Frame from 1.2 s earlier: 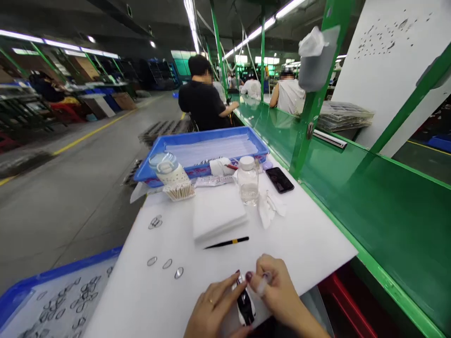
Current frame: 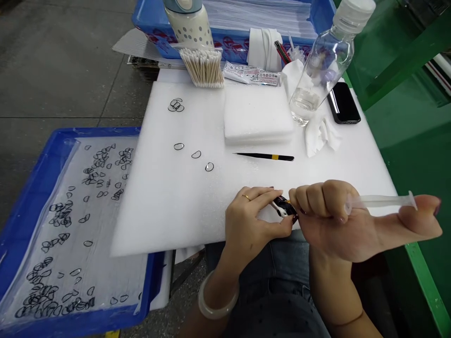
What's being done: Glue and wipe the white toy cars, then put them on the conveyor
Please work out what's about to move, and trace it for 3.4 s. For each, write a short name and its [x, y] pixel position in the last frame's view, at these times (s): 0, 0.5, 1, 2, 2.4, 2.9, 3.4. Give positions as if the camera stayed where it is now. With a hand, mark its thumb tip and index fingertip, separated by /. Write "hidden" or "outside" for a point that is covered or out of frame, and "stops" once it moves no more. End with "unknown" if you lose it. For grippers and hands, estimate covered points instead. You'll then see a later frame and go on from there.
white and black toy car: [284, 207] [284, 207] [282, 213] [283, 211] [283, 211] [282, 217] [277, 212]
clear glue syringe: [363, 202] [367, 210] [265, 87] [266, 91] stops
black and yellow tweezers: [266, 156] [266, 156] [266, 156] [345, 195] [347, 216] [329, 153] [286, 160]
left hand: [285, 213]/[283, 193] [286, 212]/[284, 194] [283, 221]/[284, 198] [285, 219]/[284, 198] [286, 219]/[284, 199] [280, 223]/[284, 201] [273, 222]/[287, 204]
right hand: [428, 185]/[343, 219] [444, 224]/[340, 228] [287, 50]/[267, 77] [331, 181]/[319, 191] [328, 202]/[318, 201] [334, 155]/[327, 154] [330, 111]/[336, 116]

